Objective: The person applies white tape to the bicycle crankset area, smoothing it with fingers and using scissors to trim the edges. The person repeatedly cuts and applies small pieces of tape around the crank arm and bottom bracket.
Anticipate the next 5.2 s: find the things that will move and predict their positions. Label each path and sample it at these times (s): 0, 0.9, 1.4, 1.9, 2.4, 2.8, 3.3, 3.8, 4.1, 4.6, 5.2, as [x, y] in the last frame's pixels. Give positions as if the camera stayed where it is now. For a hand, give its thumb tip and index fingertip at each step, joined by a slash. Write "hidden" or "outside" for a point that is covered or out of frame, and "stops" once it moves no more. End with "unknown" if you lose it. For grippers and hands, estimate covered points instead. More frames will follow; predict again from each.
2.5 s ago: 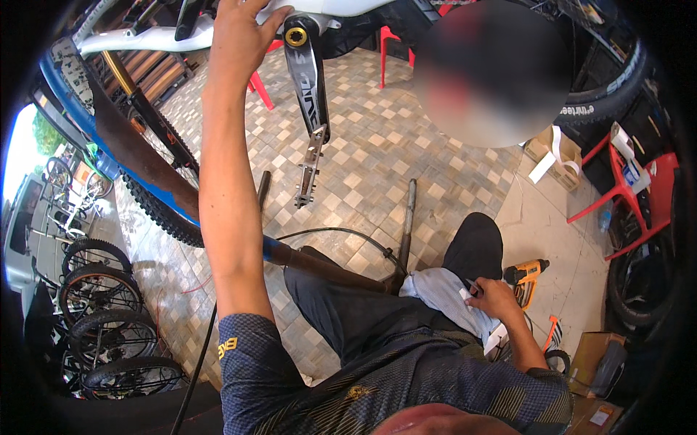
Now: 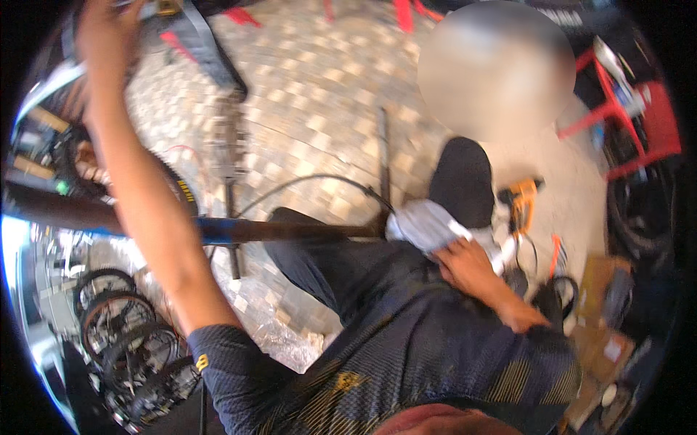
small piece of white-backed tape: hidden hidden hidden hidden hidden outside [329, 96] [346, 103] [345, 106] [345, 109] [350, 101]
right hand: [441, 268]/[437, 251] outside outside outside outside outside [353, 105]/[356, 89] [365, 127]/[369, 113] [362, 134]/[366, 118] [363, 136]/[365, 123] [358, 128]/[363, 100]

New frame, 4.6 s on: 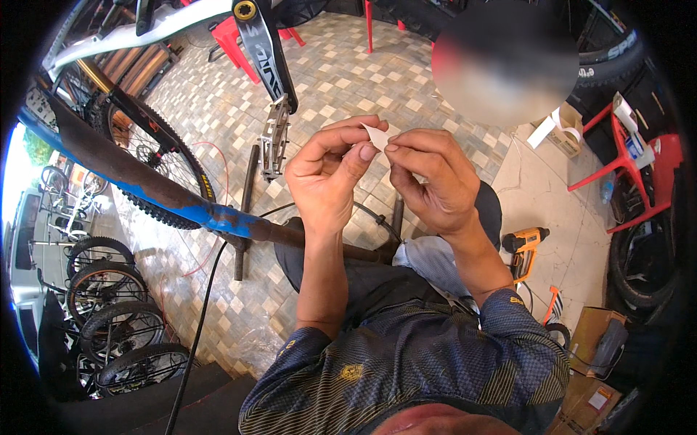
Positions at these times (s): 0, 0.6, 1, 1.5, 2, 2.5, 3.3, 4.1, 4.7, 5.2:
small piece of white-backed tape: [377, 137] [382, 132] [389, 126] [383, 123] [380, 98] [359, 92] outside stops
left hand: [366, 149]/[363, 133] [385, 153]/[381, 141] [376, 144]/[369, 140] [373, 142]/[369, 135] [372, 107]/[368, 96] [347, 94]/[346, 80] outside outside outside outside
right hand: [388, 163]/[392, 151] [386, 155]/[393, 132] [402, 131]/[404, 127] [393, 137]/[394, 115] [391, 106]/[392, 100] [370, 93]/[372, 80] outside outside stops

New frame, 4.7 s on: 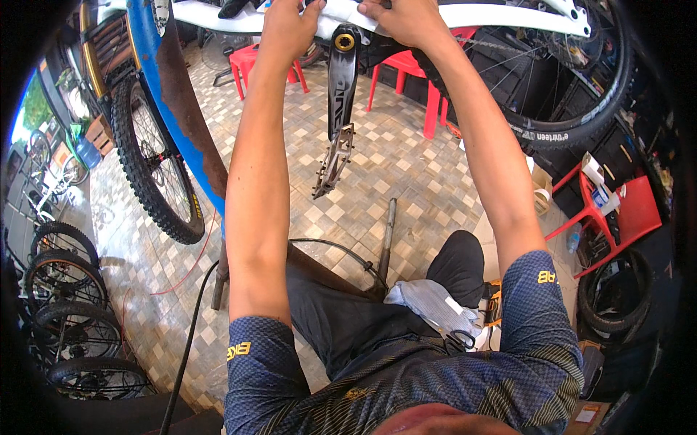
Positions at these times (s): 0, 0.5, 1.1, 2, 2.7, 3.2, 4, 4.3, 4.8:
small piece of white-backed tape: [342, 9] [341, 10] [342, 10] [349, 13] [353, 14] [376, 22] [374, 23] [377, 27] [410, 50]
left hand: [317, 2]/outside [318, 1]/outside [321, 3]/outside [339, 6]/outside [338, 10]/outside [340, 10]/outside [329, 11]/outside [337, 12]/outside [340, 8]/outside
right hand: [362, 7]/[374, 10] [361, 6]/[374, 9] [360, 6]/[373, 9] [359, 5]/[373, 9] [364, 5]/[374, 10] [374, 1]/outside [383, 6]/[387, 9] [402, 20]/[404, 20] [439, 49]/[443, 46]

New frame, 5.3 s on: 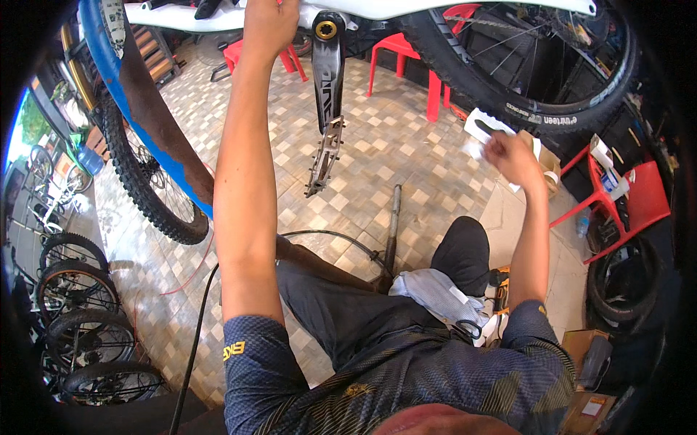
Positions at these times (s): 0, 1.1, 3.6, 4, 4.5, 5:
black-handled scissors: [463, 330] [463, 330] [463, 330] [453, 325] [474, 259] [378, 46]
right hand: [486, 152]/[492, 153] [482, 306]/[483, 295] [476, 306]/[477, 299] [462, 342]/[460, 319] [478, 276]/[483, 244] [379, 77]/[384, 30]

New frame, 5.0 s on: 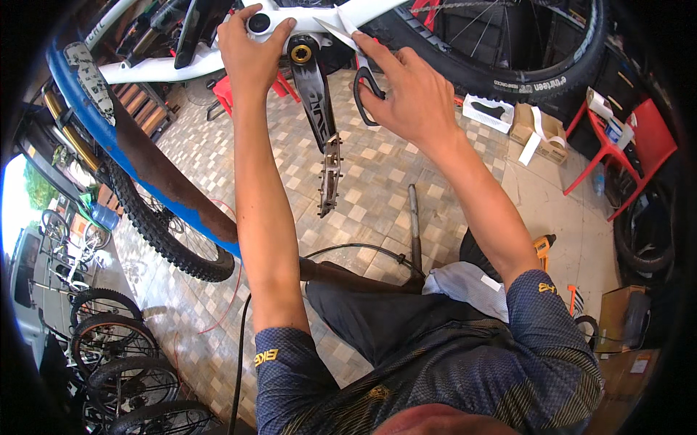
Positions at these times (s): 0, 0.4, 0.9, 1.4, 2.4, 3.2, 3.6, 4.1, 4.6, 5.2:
black-handled scissors: [358, 57] [349, 49] [414, 97] [379, 84] [357, 58] [422, 99] [424, 104] [445, 150] [440, 160] [439, 164]
left hand: [293, 22]/[257, 10] [289, 24]/[257, 9] [303, 12]/outside [313, 22]/[325, 2] [299, 22]/[317, 4] [303, 30]/[236, 23] [283, 23]/[243, 31] [285, 13]/[237, 27] [281, 8]/[226, 28] [304, 19]/[244, 33]
right hand: [366, 87]/[360, 39] [359, 76]/[349, 32] [399, 114]/[411, 73] [378, 108]/[383, 64] [362, 88]/[358, 45] [405, 112]/[420, 86] [409, 117]/[421, 93] [434, 157]/[441, 137] [431, 168]/[437, 149] [431, 173]/[436, 156]

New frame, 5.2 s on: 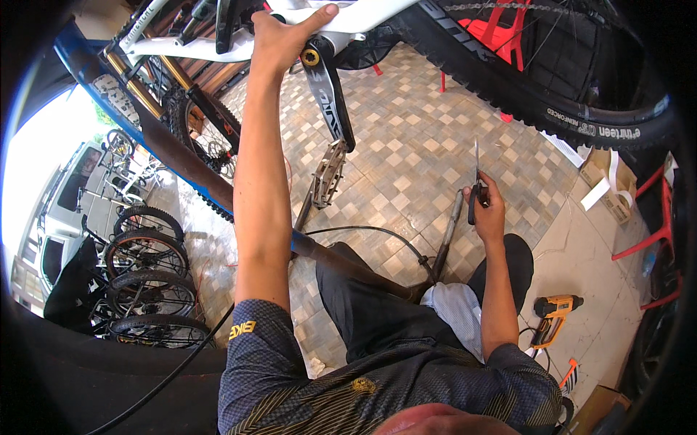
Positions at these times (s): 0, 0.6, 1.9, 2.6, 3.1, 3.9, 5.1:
black-handled scissors: [477, 183] [473, 188] [211, 238] [224, 215] [223, 216] [227, 216] [221, 288]
left hand: [330, 14]/[283, 21] [334, 30]/[267, 17] [190, 229]/[227, 221] [203, 193]/[223, 210] [205, 192]/[223, 211] [208, 193]/[222, 213] [204, 278]/[230, 261]
right hand: [464, 189]/[476, 173] [461, 194]/[473, 177] [315, 20]/outside [355, 24]/[336, 2] [311, 25]/outside [361, 26]/outside [388, 86]/[378, 37]

